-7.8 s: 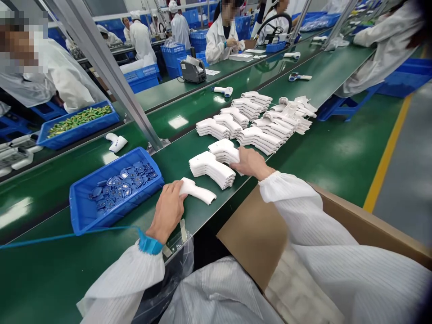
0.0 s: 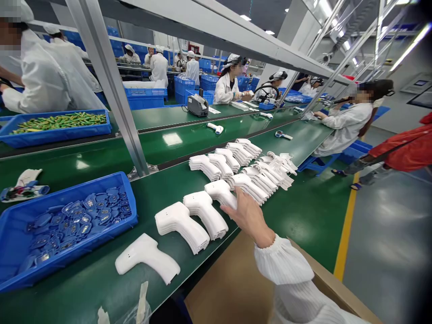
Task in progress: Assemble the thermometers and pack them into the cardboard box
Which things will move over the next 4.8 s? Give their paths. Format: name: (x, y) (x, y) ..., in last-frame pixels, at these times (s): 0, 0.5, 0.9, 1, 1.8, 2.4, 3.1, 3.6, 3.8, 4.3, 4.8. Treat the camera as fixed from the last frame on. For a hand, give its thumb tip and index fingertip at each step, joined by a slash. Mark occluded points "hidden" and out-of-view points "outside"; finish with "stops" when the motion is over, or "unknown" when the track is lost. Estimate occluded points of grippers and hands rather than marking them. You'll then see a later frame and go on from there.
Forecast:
single white casing shell: (147, 254) (147, 254) (147, 254) (147, 254) (147, 254) (147, 254) (147, 254) (147, 253) (142, 260) outside outside
thermometer body with display: (24, 187) (24, 187) (12, 172) outside outside outside outside outside outside outside outside

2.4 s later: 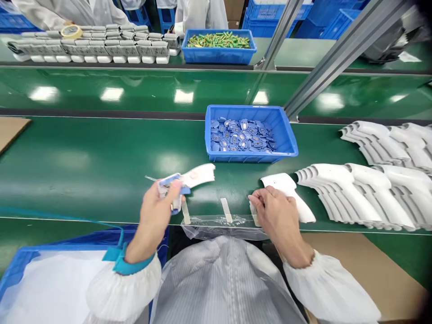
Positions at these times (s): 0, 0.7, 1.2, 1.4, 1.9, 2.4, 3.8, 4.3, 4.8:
single white casing shell: (288, 188) (288, 188) (285, 187) (291, 190) (216, 200) (222, 206) (249, 204) (238, 196) (214, 183)
thermometer body with display: (182, 183) (164, 176) (219, 200) (219, 199) (214, 190) (225, 196) (250, 204) (238, 196) (215, 180)
left hand: (183, 179)/(181, 182) (170, 182)/(163, 176) (213, 195)/(214, 194) (214, 192)/(215, 194) (223, 203)/(219, 191) (218, 212)/(210, 192) (260, 214)/(255, 208) (248, 205)/(238, 204) (204, 189)/(205, 182)
right hand: (254, 190)/(258, 203) (219, 186)/(216, 185) (284, 196)/(299, 190) (291, 199)/(298, 194) (225, 205)/(228, 194) (237, 212)/(229, 221) (267, 169)/(266, 198) (245, 157)/(246, 181) (246, 147)/(244, 142)

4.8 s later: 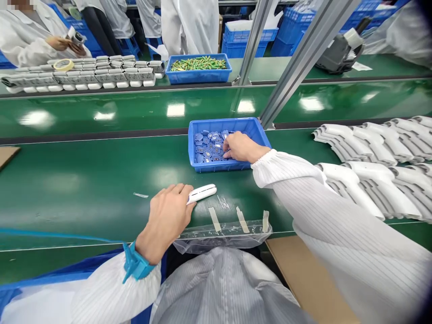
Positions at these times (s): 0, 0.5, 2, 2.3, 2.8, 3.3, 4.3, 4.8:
single white casing shell: (199, 194) (198, 206) (192, 223) (183, 225) (160, 202) (179, 143) stops
thermometer body with display: (199, 192) (199, 206) (190, 219) (182, 223) (160, 202) (179, 143) stops
small blue battery cover: hidden (206, 177) hidden hidden (179, 199) hidden (194, 125) (194, 125)
left hand: (190, 201)/(191, 194) (201, 188)/(202, 203) (166, 193)/(171, 206) (168, 180)/(170, 201) (136, 173)/(125, 186) (143, 150)/(139, 152) unknown
right hand: (228, 157)/(225, 153) (213, 176)/(205, 174) (194, 210)/(196, 229) (178, 224)/(185, 229) (197, 227)/(197, 208) (204, 262)/(197, 266) (202, 265)/(201, 273) (201, 263)/(200, 268)

